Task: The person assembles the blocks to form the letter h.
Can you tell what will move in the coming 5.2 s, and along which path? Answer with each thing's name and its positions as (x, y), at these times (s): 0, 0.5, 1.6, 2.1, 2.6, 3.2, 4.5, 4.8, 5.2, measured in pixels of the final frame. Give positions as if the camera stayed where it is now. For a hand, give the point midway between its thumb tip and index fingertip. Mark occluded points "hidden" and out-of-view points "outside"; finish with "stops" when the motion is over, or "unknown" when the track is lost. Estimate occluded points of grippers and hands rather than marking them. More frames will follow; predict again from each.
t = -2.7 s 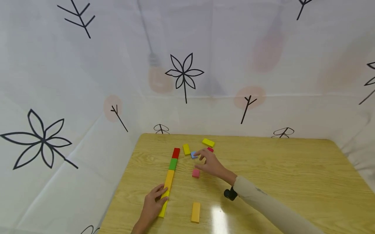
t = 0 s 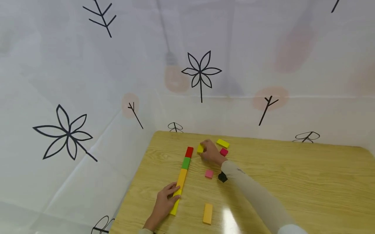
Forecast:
yellow rectangular block: (200, 148) (202, 149) (210, 159) (211, 166) (211, 174) (212, 181) (211, 194) stops
right hand: (205, 149) (207, 150) (215, 161) (215, 168) (216, 177) (216, 185) (216, 198) (215, 199) (213, 201)

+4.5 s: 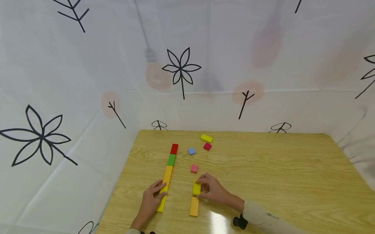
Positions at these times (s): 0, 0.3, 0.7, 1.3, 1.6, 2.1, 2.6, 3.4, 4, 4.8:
right hand: (201, 190) (201, 192) (199, 194) (198, 195) (198, 196) (200, 192) (202, 184) (208, 155) (213, 142) (215, 141)

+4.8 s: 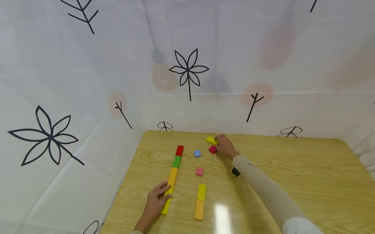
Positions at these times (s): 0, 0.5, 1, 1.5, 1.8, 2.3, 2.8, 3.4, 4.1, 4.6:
yellow rectangular block: (212, 140) (213, 141) (215, 142) (213, 145) (211, 148) (206, 154) (200, 160) (194, 167) (189, 171) (185, 172)
right hand: (221, 144) (223, 144) (224, 145) (222, 148) (219, 151) (214, 158) (209, 164) (203, 170) (197, 174) (194, 175)

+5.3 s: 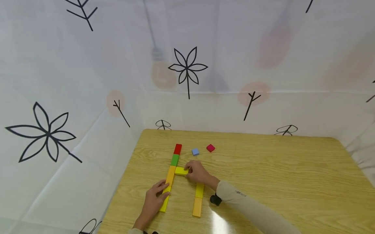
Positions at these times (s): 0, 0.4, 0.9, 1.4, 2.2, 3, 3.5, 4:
right hand: (190, 174) (190, 174) (190, 173) (197, 166) (201, 171) (199, 173) (196, 175) (195, 175)

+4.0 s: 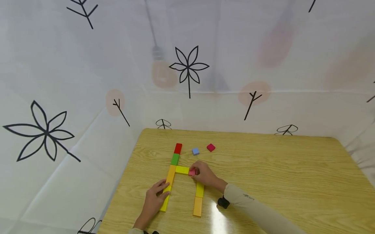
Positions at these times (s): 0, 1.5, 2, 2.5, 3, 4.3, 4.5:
light blue square block: (196, 151) (196, 151) (195, 151) (199, 152) (200, 156) (201, 168) (202, 170)
right hand: (195, 175) (200, 154) (199, 152) (204, 153) (206, 157) (207, 171) (207, 172)

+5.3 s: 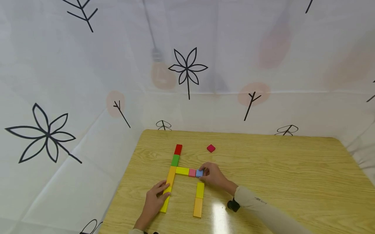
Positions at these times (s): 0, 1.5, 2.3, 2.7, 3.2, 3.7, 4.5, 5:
crimson square block: (211, 148) (211, 148) (211, 148) (211, 148) (212, 149) (212, 156) (207, 171) (204, 176)
right hand: (204, 176) (209, 161) (214, 147) (215, 148) (217, 151) (218, 158) (212, 172) (208, 178)

